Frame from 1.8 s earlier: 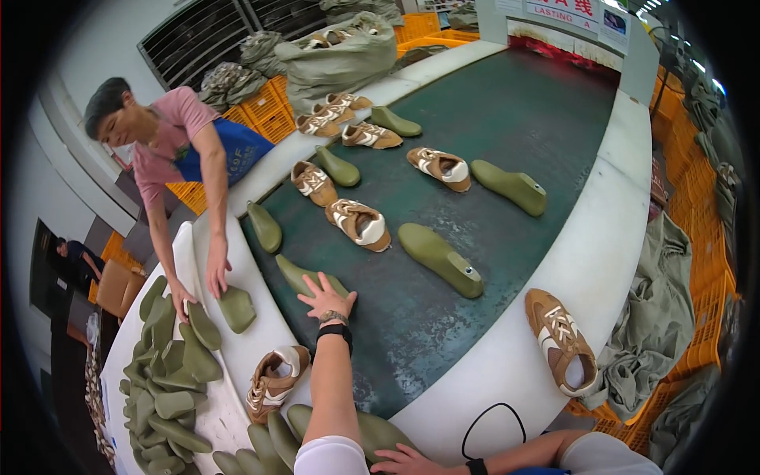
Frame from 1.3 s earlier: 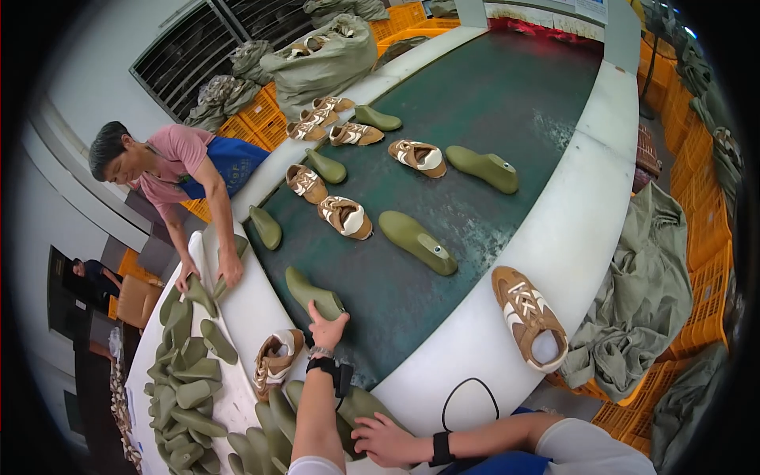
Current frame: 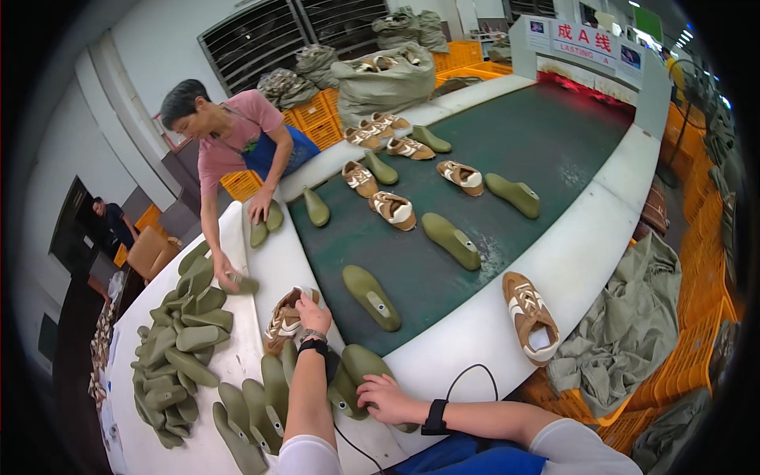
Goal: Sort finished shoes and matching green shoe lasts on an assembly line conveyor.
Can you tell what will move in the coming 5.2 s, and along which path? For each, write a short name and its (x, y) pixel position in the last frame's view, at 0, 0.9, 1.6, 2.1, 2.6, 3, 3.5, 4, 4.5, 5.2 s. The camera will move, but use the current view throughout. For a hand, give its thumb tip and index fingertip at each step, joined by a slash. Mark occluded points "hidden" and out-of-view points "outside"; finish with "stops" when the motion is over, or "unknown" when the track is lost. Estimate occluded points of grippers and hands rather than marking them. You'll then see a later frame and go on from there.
brown and white sneaker: (289, 318) (309, 404) (345, 441) (328, 454) (332, 420) (351, 313) (325, 254) (330, 246) stops
brown and white sneaker: (531, 316) (531, 316) (531, 316) (531, 316) (531, 316) (531, 316) (531, 316) (531, 316) (527, 314) (423, 370)
left hand: (320, 306)/(304, 292) (338, 415)/(336, 411) (379, 432)/(356, 419) (357, 445)/(339, 432) (351, 432)/(332, 414) (334, 462)/(318, 451) (350, 466)/(331, 457) (343, 459)/(325, 449) (366, 437)/(357, 425) (392, 403)/(373, 387)
right hand: (371, 408)/(364, 406) (386, 385)/(381, 364) (390, 424)/(376, 410) (380, 427)/(362, 415) (397, 463)/(394, 452) (372, 327)/(372, 308) (334, 269)/(328, 260) (406, 286)/(392, 282) (538, 359)/(537, 342) (448, 415)/(447, 404)

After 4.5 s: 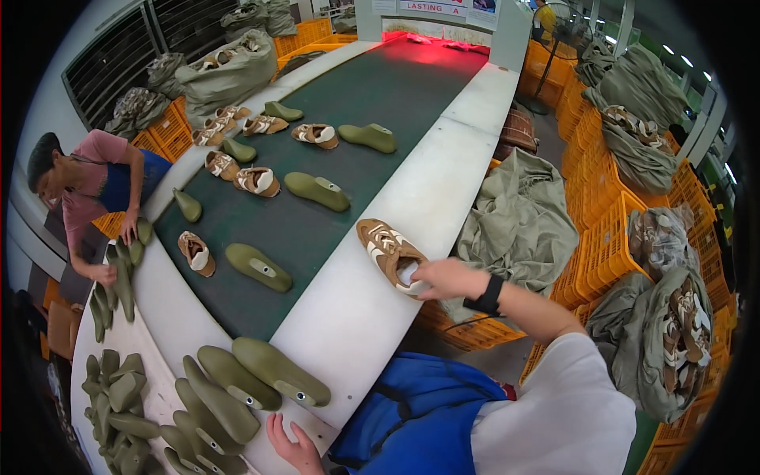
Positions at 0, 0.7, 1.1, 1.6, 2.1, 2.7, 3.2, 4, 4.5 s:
brown and white sneaker: (393, 255) (313, 339) (314, 338) (299, 343) stops
green shoe last: (220, 401) (220, 401) (218, 391) (228, 395) (225, 391) (259, 407) stops
green shoe last: (202, 474) (202, 474) (202, 474) (202, 474) (202, 474) (198, 473) (191, 448) stops
green shoe last: hidden hidden hidden hidden (131, 435) (131, 435) (131, 435) (139, 416) (137, 416)
left hand: (293, 424)/(279, 416) (296, 382)/(272, 373) (262, 411)/(217, 400) (246, 398)/(220, 394) (254, 379)/(234, 372) (194, 462)/(180, 470) (183, 433)/(184, 443) (163, 431)/(152, 439) (141, 439)/(145, 437)
right hand: (422, 294)/(415, 279) (356, 377)/(349, 366) (356, 376)/(350, 366) (312, 389)/(281, 366) (304, 395)/(279, 372) (295, 395)/(278, 389) (296, 396)/(278, 387) (294, 391)/(266, 385) (297, 391)/(270, 387)

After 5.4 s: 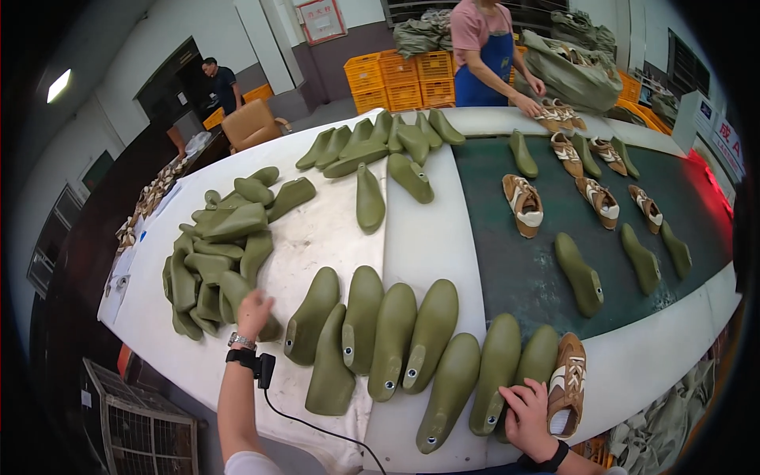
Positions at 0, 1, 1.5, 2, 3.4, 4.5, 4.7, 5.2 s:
green shoe last: (255, 255) (247, 261) (285, 223) (340, 195) stops
green shoe last: (241, 297) (241, 297) (241, 297) (229, 300) (269, 405) (412, 399) (413, 407) (420, 399)
left hand: (270, 301)/(259, 288) (251, 297)/(235, 290) (274, 239)/(281, 238) (234, 311)/(224, 319) (253, 389)/(258, 383) (430, 431)/(400, 410) (426, 441)/(395, 421) (454, 427)/(430, 403)
right hand: (514, 412)/(503, 393) (515, 412)/(503, 391) (517, 410)/(505, 388) (515, 408)/(503, 388) (501, 398)/(493, 382) (512, 427)/(525, 397) (514, 434)/(528, 398) (526, 424)/(531, 409)

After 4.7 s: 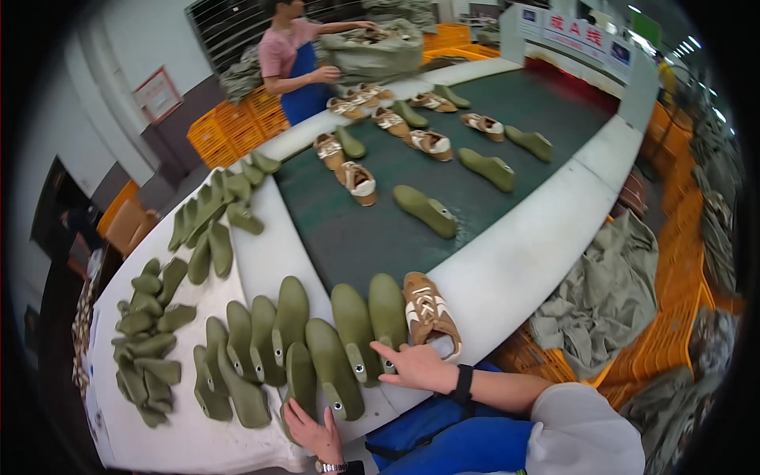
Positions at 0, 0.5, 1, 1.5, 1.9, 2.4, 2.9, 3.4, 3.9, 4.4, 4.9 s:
brown and white sneaker: (430, 316) (430, 316) (430, 316) (430, 316) (430, 316) (436, 309) (331, 232) (321, 213) stops
brown and white sneaker: hidden hidden hidden hidden hidden (259, 269) (259, 269) (259, 269) (276, 266) (392, 293) (425, 303)
green shoe last: (387, 315) (395, 315) (416, 304) (356, 251) (357, 250) (370, 240) stops
left hand: (328, 410)/(291, 401) (335, 390)/(303, 377) (333, 391)/(314, 382) (339, 392)/(321, 384) (336, 388)/(320, 381) (335, 391)/(320, 381) (338, 390)/(320, 382) (341, 400)/(323, 388) (332, 392)/(319, 385) (371, 374)/(347, 357) (403, 359)/(383, 332)
right hand: (386, 379)/(379, 346) (395, 368)/(391, 354) (441, 286)/(439, 285) (370, 272)/(362, 269) (381, 273)/(370, 262) (445, 354)/(441, 341) (330, 238)/(331, 233) (288, 250)/(274, 240) (287, 264)/(288, 266) (414, 327)/(402, 316) (438, 378)/(425, 367)

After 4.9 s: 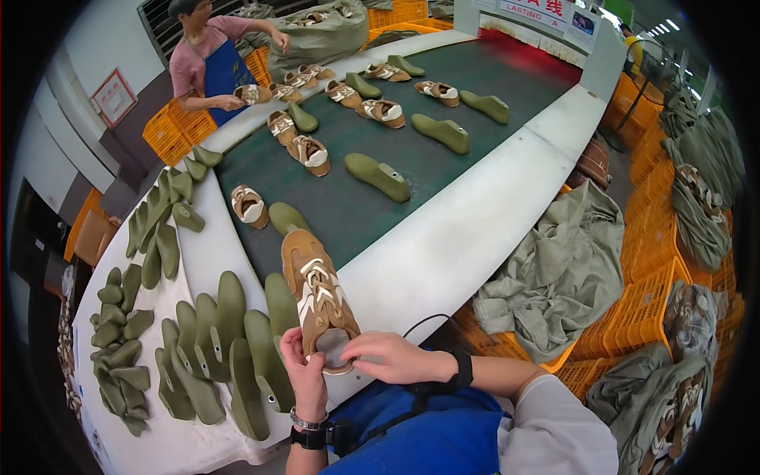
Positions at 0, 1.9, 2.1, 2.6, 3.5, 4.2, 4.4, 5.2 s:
brown and white sneaker: (319, 300) (365, 296) (359, 300) (358, 303) (364, 297) (364, 297) (362, 292) (371, 292)
left hand: (324, 354)/(301, 327) (311, 347)/(297, 332) (309, 352)/(295, 338) (312, 355)/(298, 341) (308, 348)/(295, 336) (311, 350)/(296, 338) (314, 345)/(298, 333) (292, 356)/(275, 323)
right hand: (357, 374)/(342, 362) (366, 342)/(369, 338) (366, 341)/(368, 338) (367, 341)/(369, 339) (359, 338)/(363, 334) (360, 338)/(364, 335) (365, 338)/(371, 335) (381, 334)/(381, 332)

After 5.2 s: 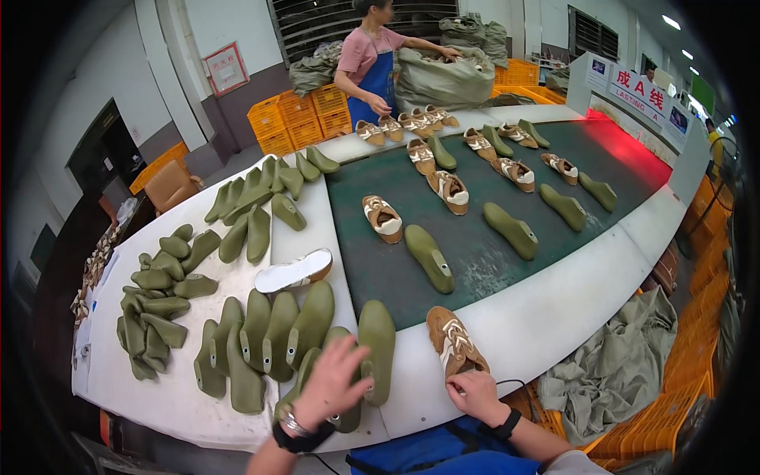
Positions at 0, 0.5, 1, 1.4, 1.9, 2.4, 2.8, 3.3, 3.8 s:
brown and white sneaker: (293, 272) (284, 281) (296, 255) (416, 360) (423, 352) stops
green shoe last: (299, 382) (299, 382) (299, 382) (299, 382) (299, 382) (299, 382) (307, 392) (319, 399) (329, 386)
left hand: (368, 384)/(367, 350) (328, 273)/(332, 256) (304, 272)/(287, 240) (420, 411)/(421, 385) (438, 397)/(421, 382) (349, 396)/(329, 377) (304, 410)/(282, 396) (332, 417)/(299, 397) (330, 392)/(318, 374)
right hand: (450, 386)/(452, 385) (452, 393)/(454, 389) (447, 386)/(448, 385) (453, 371)/(456, 369) (456, 374)/(458, 371) (416, 409)/(412, 398) (405, 414)/(398, 405) (391, 410)/(387, 403) (365, 380)/(367, 364)

